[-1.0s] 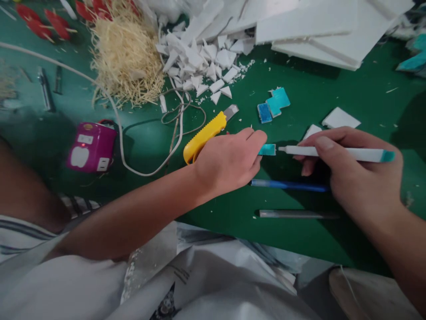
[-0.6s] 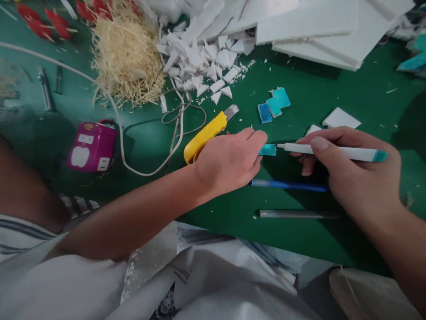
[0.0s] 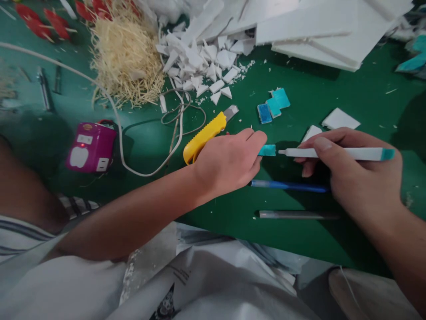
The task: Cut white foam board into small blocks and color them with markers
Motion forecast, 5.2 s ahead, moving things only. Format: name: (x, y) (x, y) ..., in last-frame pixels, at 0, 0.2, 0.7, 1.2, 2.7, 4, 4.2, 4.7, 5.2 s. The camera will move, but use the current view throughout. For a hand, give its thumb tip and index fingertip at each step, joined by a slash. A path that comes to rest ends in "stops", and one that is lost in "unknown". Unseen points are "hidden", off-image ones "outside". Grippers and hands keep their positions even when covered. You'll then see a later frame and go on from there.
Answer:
left hand: (254, 154)/(254, 149) (253, 155)/(254, 149) (255, 154)/(254, 149) (254, 153)/(253, 150) (255, 155)/(254, 149) (260, 161)/(259, 145) stops

